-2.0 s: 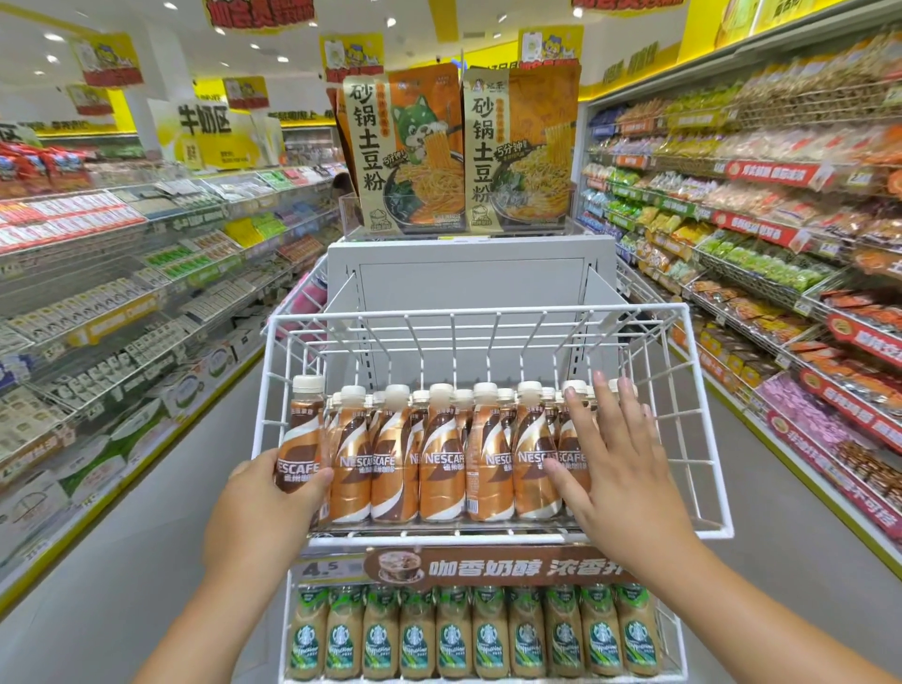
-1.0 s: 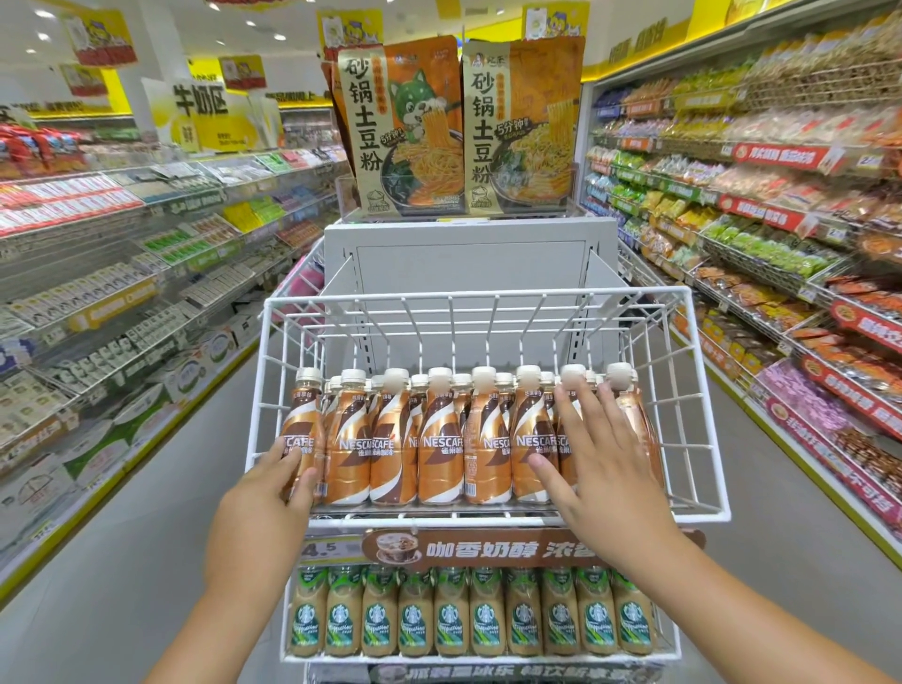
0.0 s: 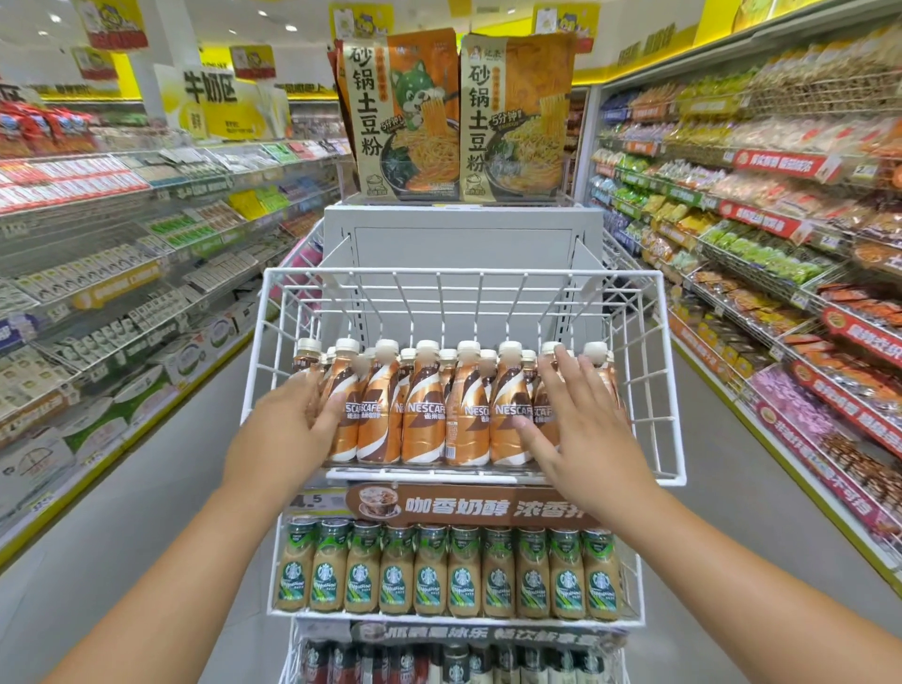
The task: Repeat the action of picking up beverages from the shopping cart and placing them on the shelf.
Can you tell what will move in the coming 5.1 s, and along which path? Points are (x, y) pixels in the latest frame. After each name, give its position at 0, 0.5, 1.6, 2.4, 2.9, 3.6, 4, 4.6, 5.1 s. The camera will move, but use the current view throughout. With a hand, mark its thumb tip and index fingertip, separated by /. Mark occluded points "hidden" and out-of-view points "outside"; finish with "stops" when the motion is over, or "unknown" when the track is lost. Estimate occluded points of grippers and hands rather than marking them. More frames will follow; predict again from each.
left hand: (344, 397)/(329, 381) (469, 415)/(431, 349) unknown
right hand: (522, 413)/(545, 353) (580, 436)/(593, 365) unknown

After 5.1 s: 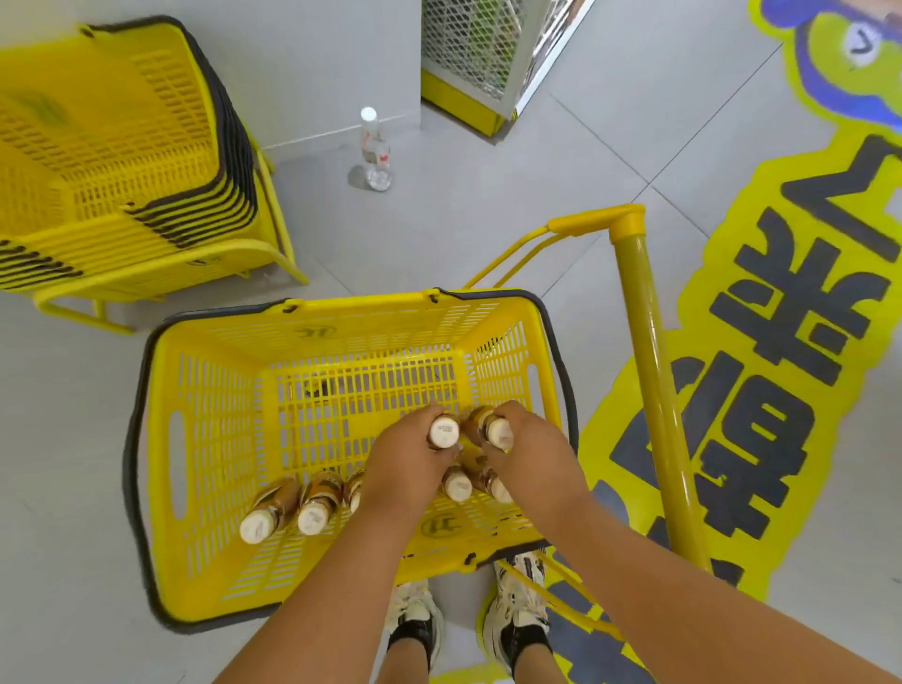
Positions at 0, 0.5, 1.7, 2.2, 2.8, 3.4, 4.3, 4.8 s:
brown Nescafe coffee bottle: (443, 430) (359, 349) hidden hidden hidden hidden hidden hidden
brown Nescafe coffee bottle: (489, 429) (869, 399) hidden hidden hidden hidden hidden hidden
left hand: (459, 440)/(444, 402) (499, 440)/(429, 273) unknown

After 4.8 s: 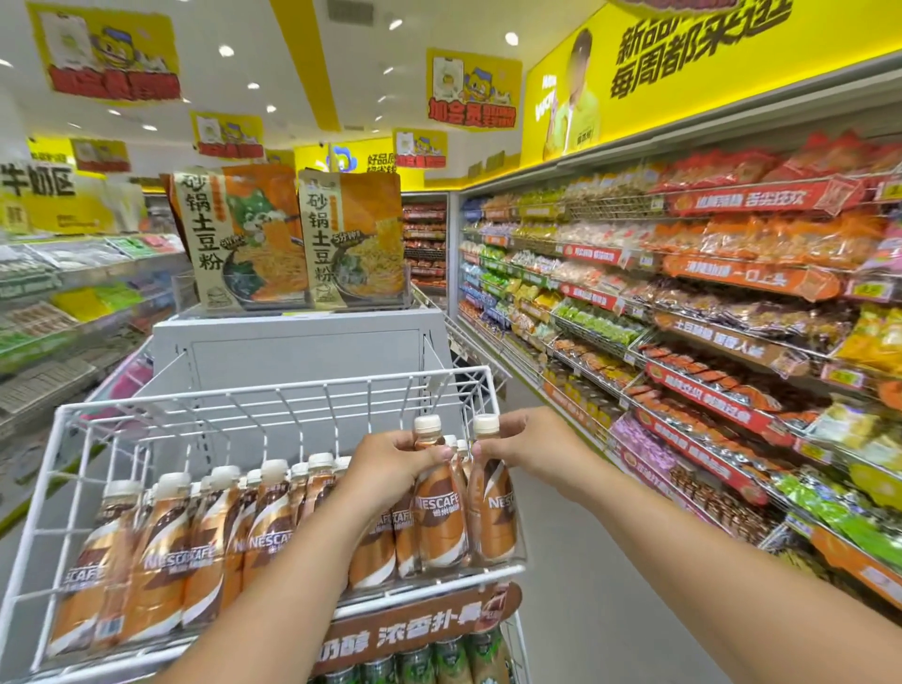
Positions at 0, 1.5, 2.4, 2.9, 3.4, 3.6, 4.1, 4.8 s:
left hand: (451, 452)/(439, 457) (463, 497)/(423, 438) outside/(602, 653) unknown
right hand: (471, 451)/(476, 446) (513, 503)/(513, 450) outside unknown

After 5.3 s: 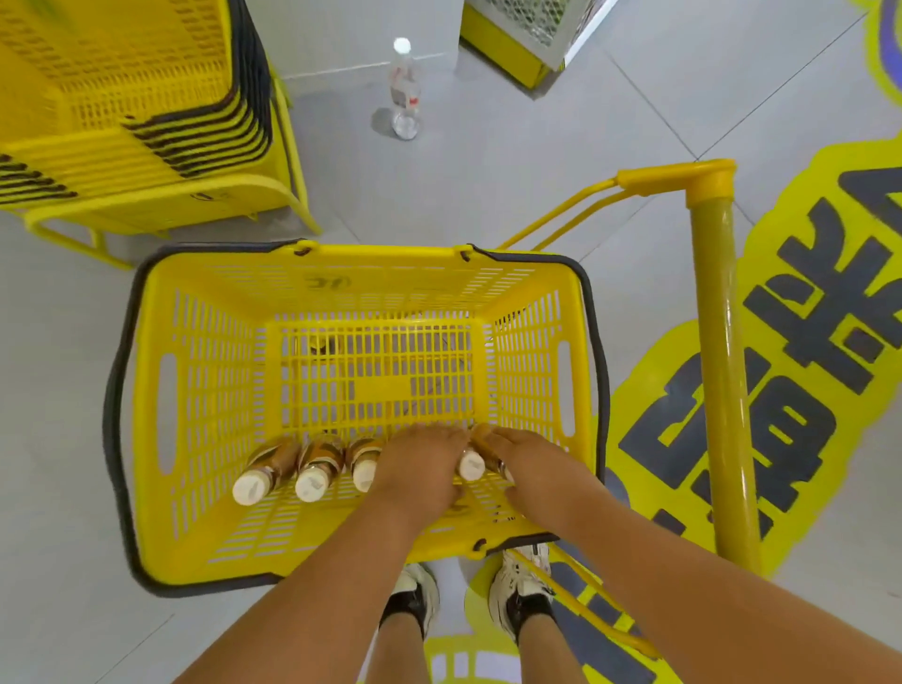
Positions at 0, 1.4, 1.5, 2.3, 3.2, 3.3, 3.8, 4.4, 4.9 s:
brown Nescafe coffee bottle: (495, 453) (777, 293) hidden hidden hidden hidden hidden hidden hidden

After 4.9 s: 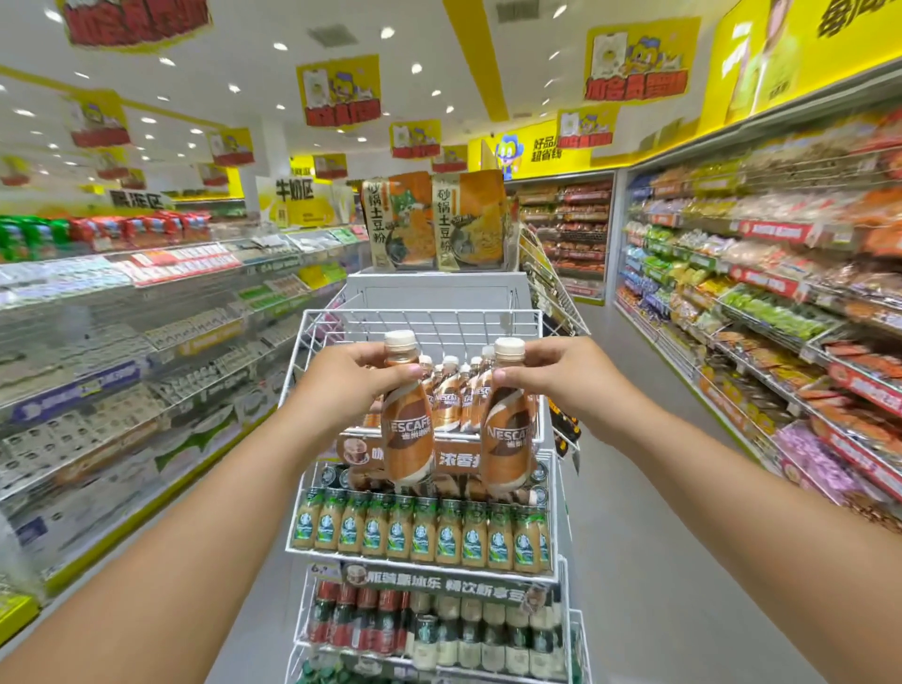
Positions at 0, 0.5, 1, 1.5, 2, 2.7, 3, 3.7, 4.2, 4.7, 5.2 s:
brown Nescafe coffee bottle: (406, 420) (410, 377) (431, 390) (436, 402) (431, 396) (426, 389) stops
brown Nescafe coffee bottle: (507, 426) (461, 385) (463, 392) (469, 405) (460, 396) (456, 390) stops
left hand: (422, 369)/(417, 357) (421, 344)/(418, 338) (437, 357)/(434, 355) (439, 360)/(431, 351) (428, 353)/(423, 342) (463, 468)/(448, 413) (504, 548)/(488, 471) unknown
right hand: (494, 376)/(499, 369) (442, 347)/(453, 343) (444, 353)/(459, 351) (450, 364)/(472, 357) (454, 355)/(465, 353) (504, 473)/(525, 425) (548, 566)/(581, 494) unknown

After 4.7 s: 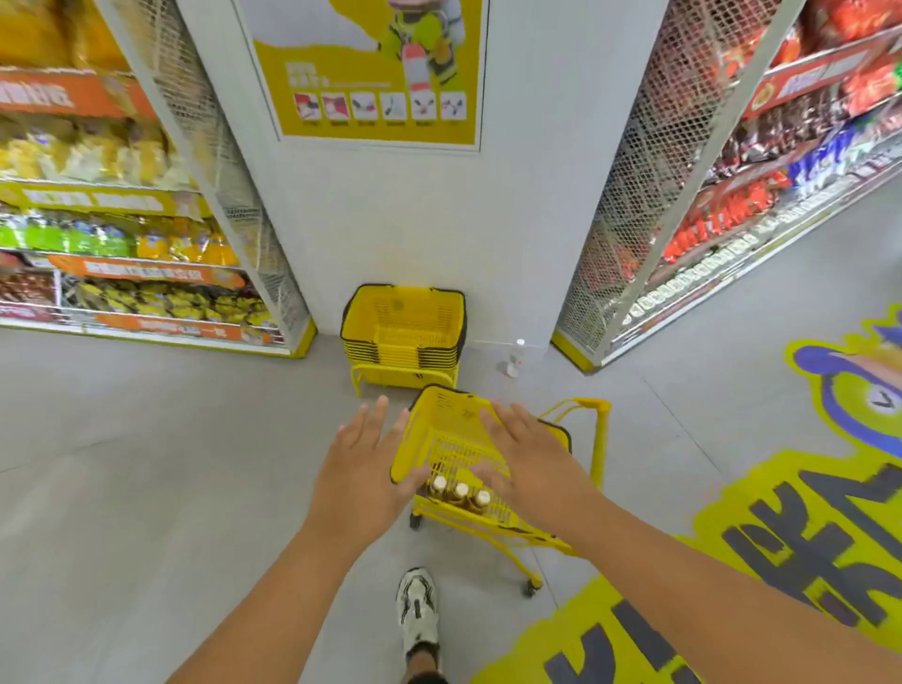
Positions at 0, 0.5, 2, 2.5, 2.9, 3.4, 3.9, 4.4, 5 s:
brown Nescafe coffee bottle: (459, 494) (459, 494) (469, 465) (464, 345) (423, 264) (328, 170) outside hidden hidden
brown Nescafe coffee bottle: (479, 502) (479, 502) (494, 470) (513, 369) (497, 284) (442, 172) (17, 181) hidden hidden
left hand: (431, 462)/(406, 421) (457, 439)/(452, 410) (473, 471)/(473, 457) (474, 353)/(469, 340) (438, 263)/(433, 248) (319, 148)/(312, 118) outside unknown
right hand: (469, 455)/(485, 417) (475, 450)/(490, 426) (490, 477)/(497, 465) (505, 374)/(517, 364) (490, 287)/(502, 267) (426, 152)/(422, 130) outside unknown

